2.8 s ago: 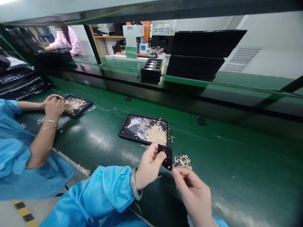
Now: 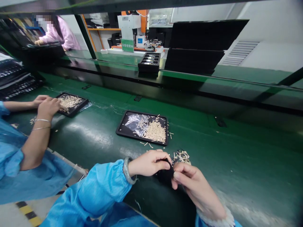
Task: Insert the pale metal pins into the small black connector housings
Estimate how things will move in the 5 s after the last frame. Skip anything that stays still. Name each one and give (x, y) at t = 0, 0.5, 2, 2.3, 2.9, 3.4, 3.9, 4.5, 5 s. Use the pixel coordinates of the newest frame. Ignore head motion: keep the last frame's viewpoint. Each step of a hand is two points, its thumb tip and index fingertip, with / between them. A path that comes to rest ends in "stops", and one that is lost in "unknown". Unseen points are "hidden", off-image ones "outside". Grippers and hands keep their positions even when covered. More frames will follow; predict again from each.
flat black plastic plate: (165, 173) (165, 174) (170, 169) (170, 168) (171, 168) (169, 167) (167, 167) (169, 163) (174, 151)
left hand: (170, 166)/(171, 168) (169, 171)/(169, 174) (174, 163)/(170, 165) (174, 161)/(170, 163) (174, 160)/(170, 163) (174, 158)/(171, 162) (171, 157)/(170, 161) (169, 158)/(171, 159) (162, 159)/(174, 158)
right hand: (173, 172)/(177, 178) (169, 179)/(175, 183) (174, 165)/(176, 174) (177, 162)/(177, 174) (176, 163)/(175, 172) (178, 161)/(175, 173) (175, 164)/(174, 168) (178, 164)/(175, 164) (182, 161)/(175, 163)

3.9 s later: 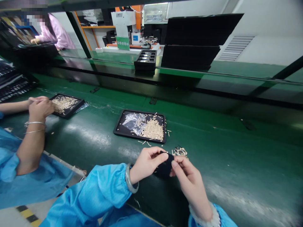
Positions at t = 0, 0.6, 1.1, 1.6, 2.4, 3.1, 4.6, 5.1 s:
flat black plastic plate: (164, 165) (166, 161) (171, 149) (171, 148) (228, 122) stops
left hand: (169, 155)/(168, 158) (166, 156)/(168, 157) (159, 157)/(171, 156) (160, 158)/(171, 156) (158, 146)/(162, 144) (167, 159)/(164, 159) (168, 158)/(167, 158) (170, 152)/(170, 149)
right hand: (172, 161)/(171, 165) (175, 161)/(173, 161) (179, 158)/(173, 160) (177, 158)/(174, 160) (196, 146)/(194, 144) (182, 155)/(179, 154) (178, 156)/(175, 155) (184, 152)/(179, 149)

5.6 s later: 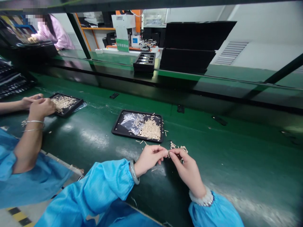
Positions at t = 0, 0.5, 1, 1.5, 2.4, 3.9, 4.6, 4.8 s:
pale metal pin: (169, 154) (166, 152) (164, 146) (152, 137) hidden hidden hidden hidden
small black connector housing: (169, 152) (173, 150) (165, 146) (153, 137) hidden hidden hidden hidden
left hand: (168, 151)/(167, 156) (165, 149)/(166, 149) (164, 146)/(164, 148) (150, 137)/(153, 140) (147, 128)/(147, 132) (148, 130)/(149, 134) (148, 135)/(151, 136) (148, 134)/(149, 136)
right hand: (172, 153)/(169, 153) (175, 152)/(173, 149) (165, 147)/(164, 149) (154, 139)/(152, 140) (153, 131)/(150, 130) (152, 132)/(150, 133) (151, 135)/(150, 136) (154, 133)/(153, 135)

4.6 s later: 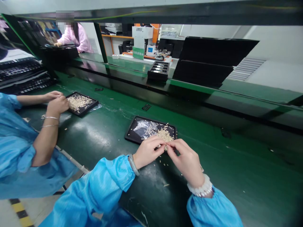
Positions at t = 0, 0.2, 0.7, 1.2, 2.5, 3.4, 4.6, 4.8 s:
left hand: (165, 145)/(167, 147) (164, 145)/(165, 147) (163, 143)/(164, 144) (166, 147)/(166, 150) (171, 162)/(174, 150) (170, 160)/(172, 151) (184, 173)/(180, 170) (182, 169)/(179, 168)
right hand: (169, 146)/(166, 147) (171, 144)/(170, 147) (174, 144)/(170, 141) (169, 146)/(167, 148) (181, 148)/(179, 148) (180, 150)/(177, 149) (194, 168)/(189, 170) (194, 169)/(189, 171)

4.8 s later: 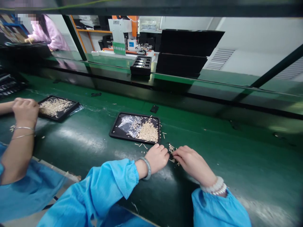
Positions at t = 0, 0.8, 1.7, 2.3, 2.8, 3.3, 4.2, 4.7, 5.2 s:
small black connector housing: hidden hidden (170, 148) (161, 151) (163, 150) (160, 147) hidden hidden hidden
left hand: (168, 156)/(165, 156) (166, 153)/(164, 155) (160, 147)/(162, 149) (159, 149)/(160, 144) (161, 149)/(162, 153) (155, 148)/(159, 149) (149, 137)/(151, 139) (147, 132)/(146, 134) (149, 137)/(151, 138)
right hand: (177, 154)/(173, 157) (174, 152)/(171, 154) (173, 150)/(169, 150) (161, 152)/(160, 154) (164, 151)/(163, 154) (161, 150)/(158, 149) (159, 134)/(158, 135) (157, 133)/(155, 132) (152, 138)/(151, 139)

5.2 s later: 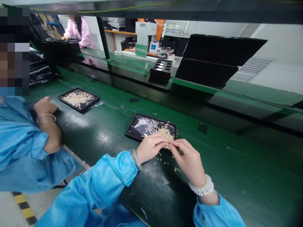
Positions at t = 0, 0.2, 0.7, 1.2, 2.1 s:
right hand: (172, 146)/(169, 146) (171, 147)/(169, 147) (178, 143)/(179, 145) (177, 145)/(172, 143) (172, 146)/(171, 148)

